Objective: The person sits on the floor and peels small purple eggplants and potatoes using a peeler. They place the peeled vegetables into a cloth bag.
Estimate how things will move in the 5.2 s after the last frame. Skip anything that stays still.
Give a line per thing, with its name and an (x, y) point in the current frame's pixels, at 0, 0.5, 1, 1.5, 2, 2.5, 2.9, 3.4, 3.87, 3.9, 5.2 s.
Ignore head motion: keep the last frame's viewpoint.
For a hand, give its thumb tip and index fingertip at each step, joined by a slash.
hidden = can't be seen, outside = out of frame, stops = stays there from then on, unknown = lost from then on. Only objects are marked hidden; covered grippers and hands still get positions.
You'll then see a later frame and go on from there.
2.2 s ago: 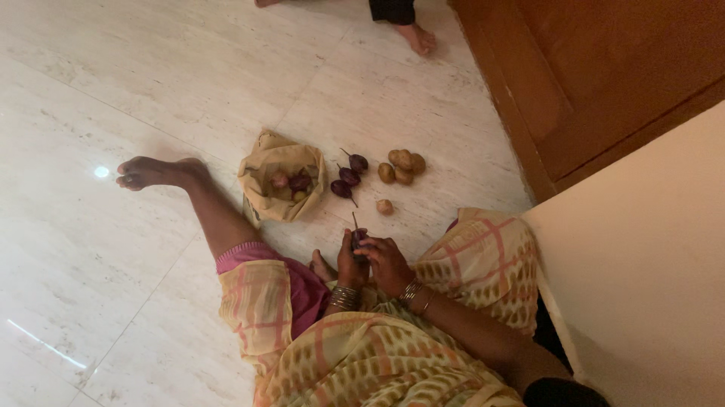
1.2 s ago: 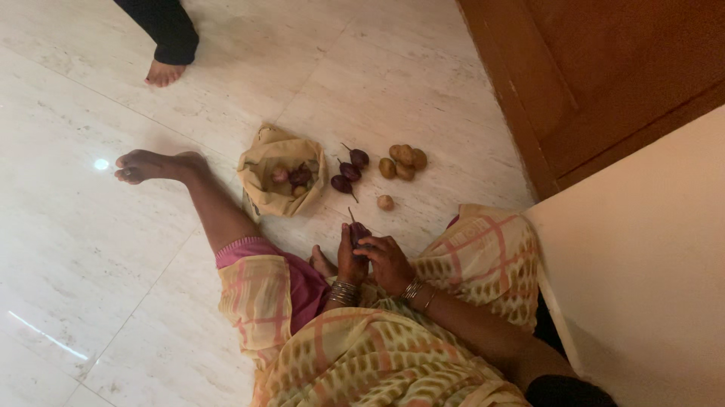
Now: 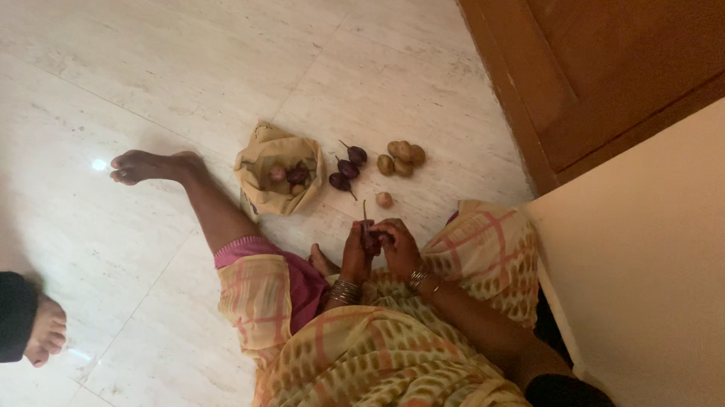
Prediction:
small blue peeler: (377, 236) (375, 236) (379, 237) (374, 242) (378, 235) (366, 248) (375, 241) (369, 246) (384, 236) stops
left hand: (147, 134)/(111, 168) (102, 163)/(103, 165) (107, 157)/(98, 165) (113, 147)/(95, 168) (110, 156)/(98, 168) (109, 154)/(96, 169) (114, 152)/(93, 170) (121, 134)/(82, 158) (118, 146)/(87, 163) (115, 148)/(88, 166) (121, 140)/(80, 157)
right hand: (382, 235)/(374, 229) (383, 236)/(374, 228) (383, 237)/(374, 230) (381, 240)/(370, 233) (385, 237)/(375, 229) (376, 250)/(364, 242) (384, 242)/(371, 234) (379, 247)/(368, 241) (387, 239)/(377, 232) stops

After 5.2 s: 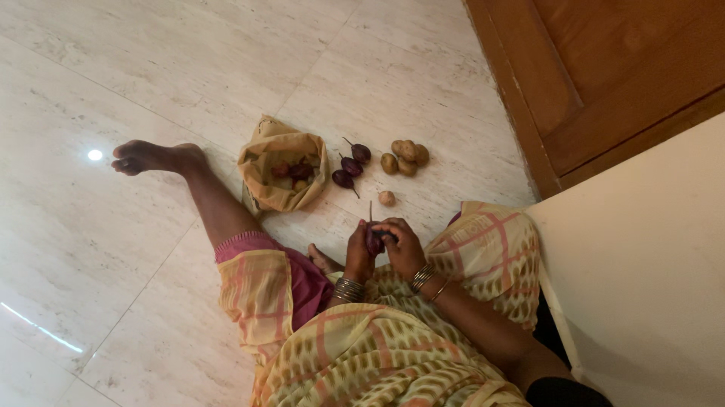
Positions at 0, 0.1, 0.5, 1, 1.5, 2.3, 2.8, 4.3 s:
small purple eggplant: (374, 239) (366, 235) (366, 231) (377, 239) (364, 233) (365, 230) (377, 239) (362, 228)
small blue peeler: (384, 234) (372, 239) (371, 241) (388, 233) (369, 245) (371, 242) (388, 231) (366, 241)
left hand: (124, 131)/(83, 147) (123, 129)/(82, 149) (116, 143)/(92, 162) (129, 127)/(91, 150) (132, 129)/(92, 153) (182, 158)/(185, 153) (365, 220)/(381, 225) (345, 216)/(364, 213)
right hand: (385, 237)/(377, 228) (381, 241)/(371, 233) (380, 243)/(369, 236) (387, 235)/(379, 226) (378, 248)/(367, 240) (378, 249)/(365, 239) (385, 231)/(377, 224) (376, 247)/(363, 235)

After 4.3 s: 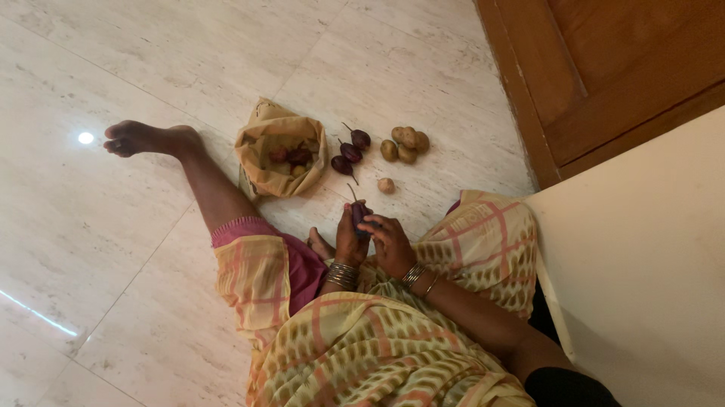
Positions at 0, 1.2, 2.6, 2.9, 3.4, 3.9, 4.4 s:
small purple eggplant: (360, 217) (357, 216) (379, 229) (366, 222) (375, 226) (368, 222) (374, 228)
small blue peeler: (365, 231) (364, 230) (391, 219) (370, 226) (384, 222) (372, 222) (383, 223)
left hand: (344, 205)/(363, 202) (338, 208)/(359, 201) (366, 212)/(380, 217) (351, 209)/(368, 209) (361, 211)/(380, 213) (352, 209)/(371, 206) (362, 211)/(378, 218)
right hand: (375, 236)/(361, 224) (373, 239)/(357, 229) (388, 213)/(378, 209) (382, 228)/(366, 217) (387, 223)/(374, 216) (378, 225)/(367, 212) (388, 225)/(373, 215)

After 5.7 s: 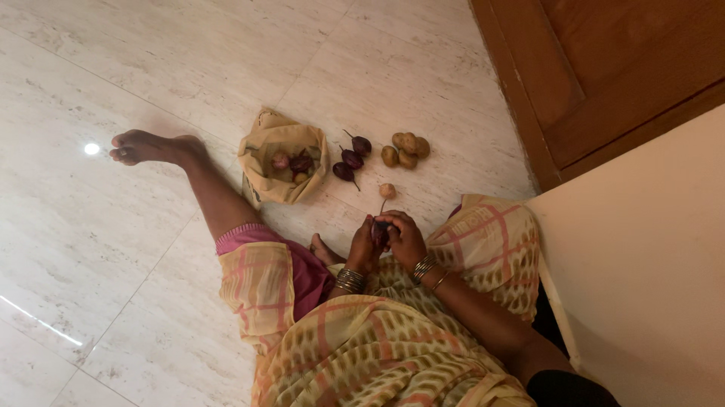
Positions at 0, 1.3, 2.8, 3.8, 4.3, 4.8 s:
small purple eggplant: (379, 233) (363, 227) (377, 234) (377, 233) (363, 226) (374, 234)
small blue peeler: (390, 227) (373, 231) (387, 226) (389, 223) (368, 238) (386, 228)
left hand: (368, 215)/(385, 223) (351, 214)/(370, 214) (368, 214)/(376, 229) (367, 214)/(375, 227) (352, 212)/(361, 213) (365, 216)/(380, 219)
right hand: (390, 229)/(379, 222) (376, 240)/(362, 232) (388, 226)/(377, 218) (389, 224)/(381, 215) (373, 241)/(365, 232) (383, 229)/(378, 221)

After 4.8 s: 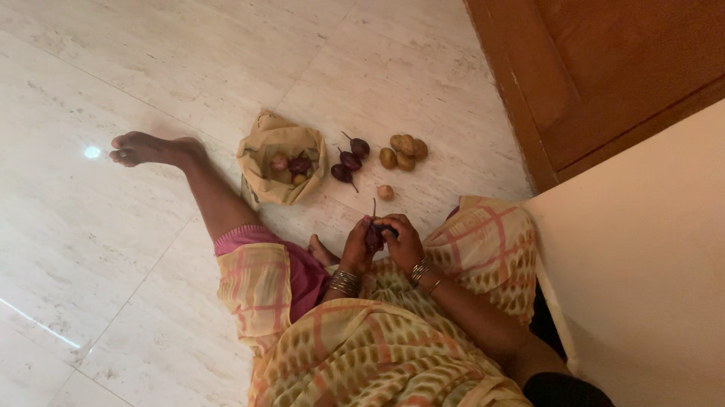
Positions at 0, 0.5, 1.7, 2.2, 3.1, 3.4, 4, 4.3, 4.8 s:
small blue peeler: (386, 230) (368, 240) (368, 246) (391, 226) (386, 231) (381, 231) (367, 241) (394, 226) (367, 243)
left hand: (365, 217)/(380, 221) (352, 215)/(366, 216) (348, 215)/(365, 216) (370, 217)/(381, 229) (368, 221)/(378, 232) (362, 219)/(370, 233) (350, 215)/(364, 221) (371, 217)/(383, 230) (345, 217)/(363, 217)
right hand: (383, 231)/(378, 223) (375, 241)/(366, 235) (373, 249)/(364, 242) (389, 228)/(383, 219) (385, 233)/(377, 225) (381, 231)/(374, 225) (377, 243)/(365, 235) (392, 227)/(384, 219) (378, 247)/(364, 238)

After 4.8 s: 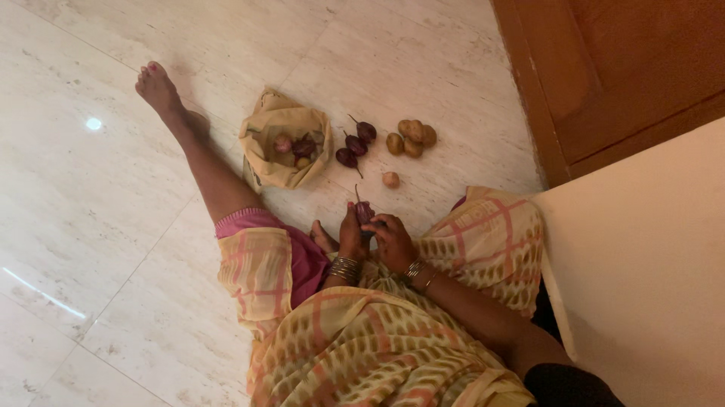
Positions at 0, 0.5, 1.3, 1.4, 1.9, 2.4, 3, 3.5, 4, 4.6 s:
small purple eggplant: (364, 216) (382, 228) (372, 225) (379, 228) (362, 212) (374, 211) (328, 175) (342, 171) stops
small blue peeler: (369, 232) (394, 218) (377, 230) (389, 224) (369, 224) (382, 199) (391, 176) stops
left hand: (348, 204)/(366, 206) (374, 208)/(382, 220) (360, 208)/(371, 214) (368, 213)/(379, 217) (347, 202)/(356, 204) (359, 193)/(370, 197) (337, 171)/(322, 170) (355, 171)/(331, 168) (303, 154)/(297, 144) (288, 169)/(274, 170)
right hand: (380, 236)/(366, 226) (393, 218)/(385, 210) (386, 230)/(375, 223) (390, 226)/(381, 216) (383, 228)/(367, 219) (388, 198)/(374, 193) (393, 177)/(387, 164) stops

